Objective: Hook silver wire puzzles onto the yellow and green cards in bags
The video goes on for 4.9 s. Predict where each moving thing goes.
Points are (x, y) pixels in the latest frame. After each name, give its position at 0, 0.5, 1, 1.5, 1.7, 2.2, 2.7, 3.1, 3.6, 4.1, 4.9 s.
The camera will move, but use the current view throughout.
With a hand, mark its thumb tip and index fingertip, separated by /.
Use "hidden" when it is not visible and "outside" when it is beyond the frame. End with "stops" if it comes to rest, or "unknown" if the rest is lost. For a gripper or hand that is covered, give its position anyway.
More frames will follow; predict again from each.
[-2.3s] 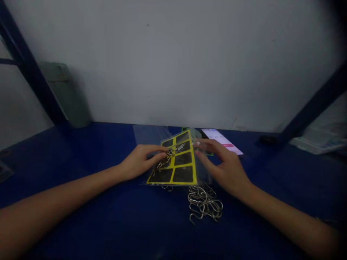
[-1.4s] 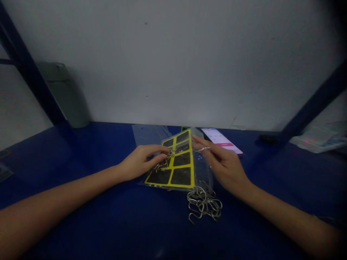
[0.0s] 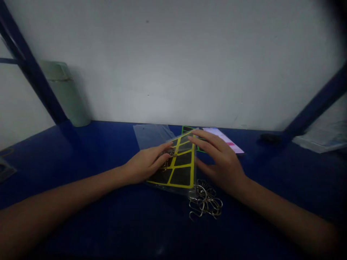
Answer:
bagged yellow card with silver hooks: (176, 163) (176, 169) (179, 168) (189, 158) (190, 156) (166, 140) (164, 135) stops
green card with black panels: (191, 131) (191, 131) (191, 131) (191, 131) (191, 131) (191, 131) (191, 131) (191, 131) (195, 143) (196, 146) (198, 149)
clear plastic bag: (152, 136) (152, 136) (153, 136) (147, 136) (145, 132) (135, 127) (139, 128) (142, 129) (152, 141) (148, 141) (143, 140)
left hand: (169, 156)/(175, 145) (162, 147)/(168, 137) (153, 145)/(160, 138) (153, 155)/(155, 143) (148, 145)/(153, 140) (140, 135)/(144, 128) (141, 136)/(146, 132) (146, 140)/(150, 137) (157, 155)/(159, 142) (156, 160)/(175, 155) (160, 157)/(168, 150)
right hand: (195, 154)/(188, 140) (196, 163)/(176, 159) (197, 165)/(178, 161) (202, 158)/(190, 150) (202, 155)/(190, 149) (176, 139)/(165, 139) (177, 136)/(162, 133) (191, 150)/(182, 145) (191, 159)/(186, 148) (189, 163)/(186, 149) (207, 164)/(189, 152)

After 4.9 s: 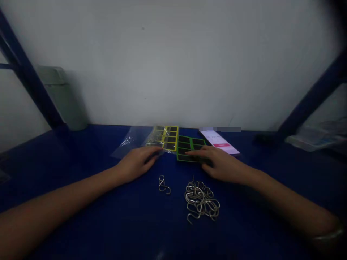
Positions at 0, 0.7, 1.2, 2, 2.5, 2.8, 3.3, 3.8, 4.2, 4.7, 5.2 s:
green card with black panels: (192, 148) (192, 158) (192, 163) (193, 155) (191, 159) (190, 160) (191, 159) (192, 159) (191, 158) (191, 163) (189, 162)
clear plastic bag: (140, 142) (140, 142) (140, 141) (144, 144) (153, 155) (147, 162) (148, 168) (149, 167) (149, 167) (152, 166) (154, 167)
left hand: (157, 158)/(165, 151) (157, 157)/(165, 149) (154, 149)/(161, 139) (159, 159)/(170, 146) (157, 149)/(168, 140) (149, 166)/(157, 143) (150, 166)/(159, 147) (151, 158)/(160, 150) (150, 158)/(158, 152) (151, 157)/(156, 153) (153, 156)/(158, 151)
right hand: (203, 164)/(185, 153) (203, 167)/(186, 158) (205, 170)/(187, 165) (205, 160)/(188, 157) (202, 165)/(186, 160) (201, 166)/(185, 162) (202, 164)/(186, 160) (202, 166)/(186, 159) (201, 165)/(186, 158) (203, 168)/(186, 163) (201, 168)/(185, 164)

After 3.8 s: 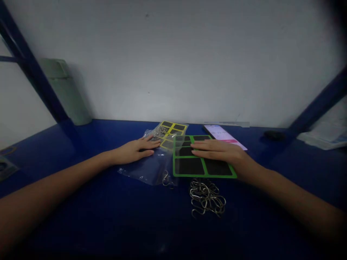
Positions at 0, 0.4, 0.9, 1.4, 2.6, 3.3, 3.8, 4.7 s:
green card with black panels: (198, 154) (198, 153) (198, 158) (196, 157) (202, 161) (196, 156) (201, 155) (194, 162)
clear plastic bag: (152, 162) (152, 162) (155, 161) (157, 161) (153, 157) (158, 162) (157, 159) (160, 164)
left hand: (154, 153)/(164, 145) (154, 153)/(162, 147) (155, 151)/(160, 148) (157, 150)/(162, 146) (154, 146)/(158, 143) (156, 150)/(162, 147) stops
right hand: (209, 162)/(192, 154) (208, 161)/(192, 153) (209, 164)/(192, 158) (208, 164)/(190, 159) (215, 166)/(195, 163) (206, 165)/(191, 156) (208, 161)/(195, 149) (206, 167)/(189, 162)

